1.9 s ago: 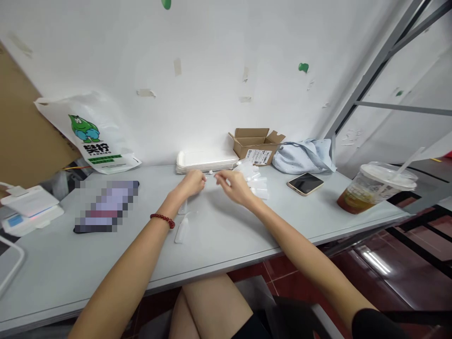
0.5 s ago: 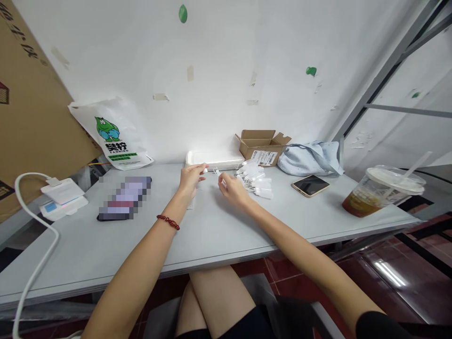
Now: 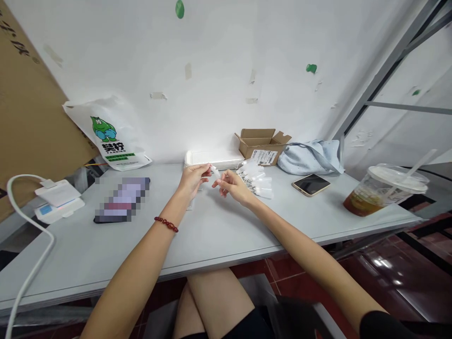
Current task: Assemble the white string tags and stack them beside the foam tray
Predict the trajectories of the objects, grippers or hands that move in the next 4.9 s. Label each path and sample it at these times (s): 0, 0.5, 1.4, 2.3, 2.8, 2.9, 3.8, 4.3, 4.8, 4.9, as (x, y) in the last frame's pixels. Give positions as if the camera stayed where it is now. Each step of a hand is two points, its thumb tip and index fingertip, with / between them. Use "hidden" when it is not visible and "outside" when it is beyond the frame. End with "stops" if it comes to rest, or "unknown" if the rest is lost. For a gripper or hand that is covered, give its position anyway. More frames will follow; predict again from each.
translucent white string tag: (215, 174) (218, 173) (218, 173) (218, 173) (218, 172) (219, 172) (219, 173) (221, 172) (223, 172) (225, 172)
left hand: (213, 164)/(213, 167) (215, 163)/(213, 169) (218, 165)/(213, 160) (218, 167)/(214, 163) (218, 162)/(213, 167) (218, 165)/(211, 165) (221, 165)/(216, 174) (222, 168)/(219, 172) (224, 168)/(221, 178) (225, 169)/(221, 178)
right hand: (216, 180)/(224, 180) (221, 171)/(227, 173) (221, 169)/(223, 179) (219, 170)/(221, 183) (219, 170)/(221, 181) (219, 170)/(221, 181) (221, 170)/(226, 185) (224, 166)/(228, 180) (228, 165)/(226, 171) (229, 165)/(229, 173)

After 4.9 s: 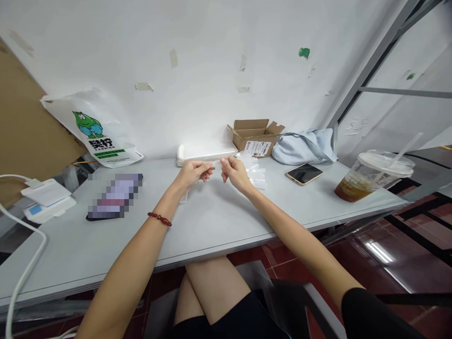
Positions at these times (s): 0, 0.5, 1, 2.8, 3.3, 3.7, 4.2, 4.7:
translucent white string tag: (217, 165) (217, 166) (218, 167) (254, 151) hidden hidden hidden hidden
translucent white string tag: (184, 198) (184, 198) (184, 198) (184, 198) (184, 198) (184, 198) (184, 192) (199, 180)
left hand: (216, 162)/(213, 171) (219, 167)/(215, 173) (219, 162)/(213, 175) (200, 171)/(206, 168) unknown
right hand: (219, 157)/(221, 166) (218, 156)/(226, 168) (218, 155)/(228, 169) (253, 149)/(253, 150) (217, 166)/(216, 168) (188, 192)/(187, 184) (176, 202)/(184, 187) (195, 190)/(198, 174)

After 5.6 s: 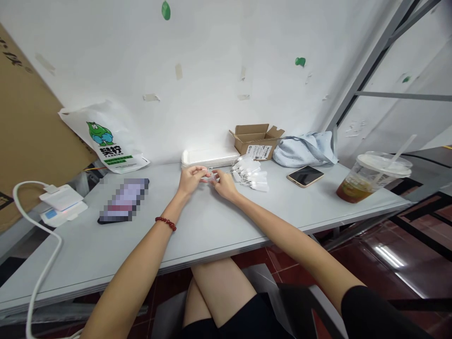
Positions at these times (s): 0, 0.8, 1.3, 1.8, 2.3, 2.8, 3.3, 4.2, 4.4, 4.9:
translucent white string tag: (208, 177) (207, 177) (207, 178) (206, 176) (211, 175) (211, 174) (213, 173) (214, 173) (216, 172) (217, 169)
right hand: (210, 181)/(210, 173) (210, 181)/(203, 179) (210, 184)/(204, 174) (211, 179)/(207, 174) (214, 169)/(219, 174) (214, 169)/(215, 171) (215, 166)/(217, 170) (215, 163)/(222, 172) (217, 161)/(223, 171) (212, 171)/(212, 168)

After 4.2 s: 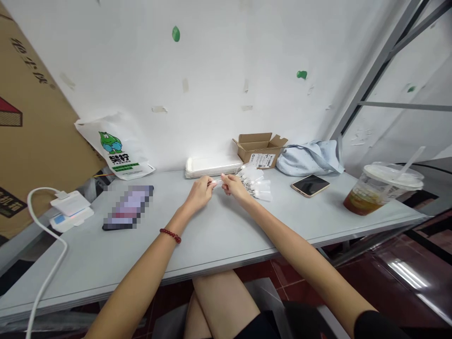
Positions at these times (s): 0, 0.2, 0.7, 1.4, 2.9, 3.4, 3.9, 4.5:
left hand: (216, 183)/(215, 186) (217, 180)/(216, 186) (210, 173)/(209, 182) (210, 176)/(209, 182) (211, 179)/(210, 181) (213, 180)/(210, 184) (214, 183)/(211, 188) (209, 179)/(211, 184)
right hand: (219, 171)/(226, 180) (220, 169)/(226, 179) (216, 179)/(215, 175) (223, 177)/(221, 172) (218, 179)/(218, 176) (219, 180)/(217, 178) stops

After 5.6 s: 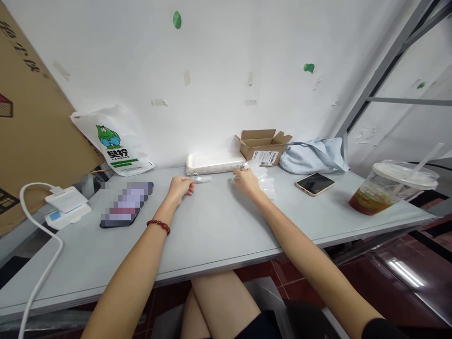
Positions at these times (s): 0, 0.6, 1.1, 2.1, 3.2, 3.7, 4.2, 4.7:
translucent white string tag: (203, 179) (201, 179) (201, 179) (201, 180) (220, 182) stops
left hand: (195, 182)/(195, 182) (192, 183)/(192, 183) (193, 184)/(193, 183) (192, 179)/(196, 175) (218, 179)/(215, 182) stops
right hand: (237, 179)/(233, 174) (248, 168)/(245, 166) (235, 185)/(238, 178) (233, 170)/(231, 175) (230, 170)/(229, 178) (229, 171)/(229, 179) (230, 171)/(229, 179) (225, 173)/(226, 181)

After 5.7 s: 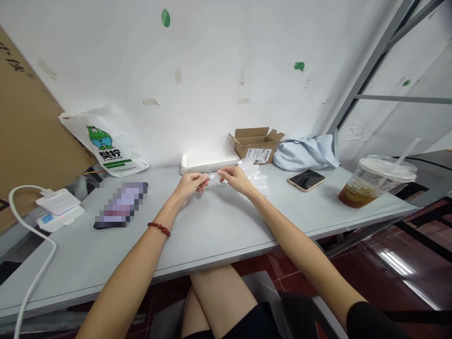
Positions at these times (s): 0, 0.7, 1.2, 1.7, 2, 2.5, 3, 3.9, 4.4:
translucent white string tag: (213, 179) (207, 182) (195, 181) (193, 181) (196, 181) (206, 182) (209, 180) stops
translucent white string tag: (215, 176) (209, 180) (196, 180) (193, 180) (196, 180) (206, 181) (210, 180) stops
left hand: (213, 173)/(210, 181) (206, 172)/(203, 182) (190, 180)/(185, 187) (184, 181)/(181, 184) (197, 187)/(194, 190) (202, 185)/(203, 183) (208, 177)/(206, 179) stops
right hand: (218, 171)/(219, 179) (212, 176)/(215, 185) (234, 179)/(224, 178) (235, 181)/(225, 180) (236, 181)/(226, 179) (220, 182)/(216, 179) (218, 177)/(215, 181) stops

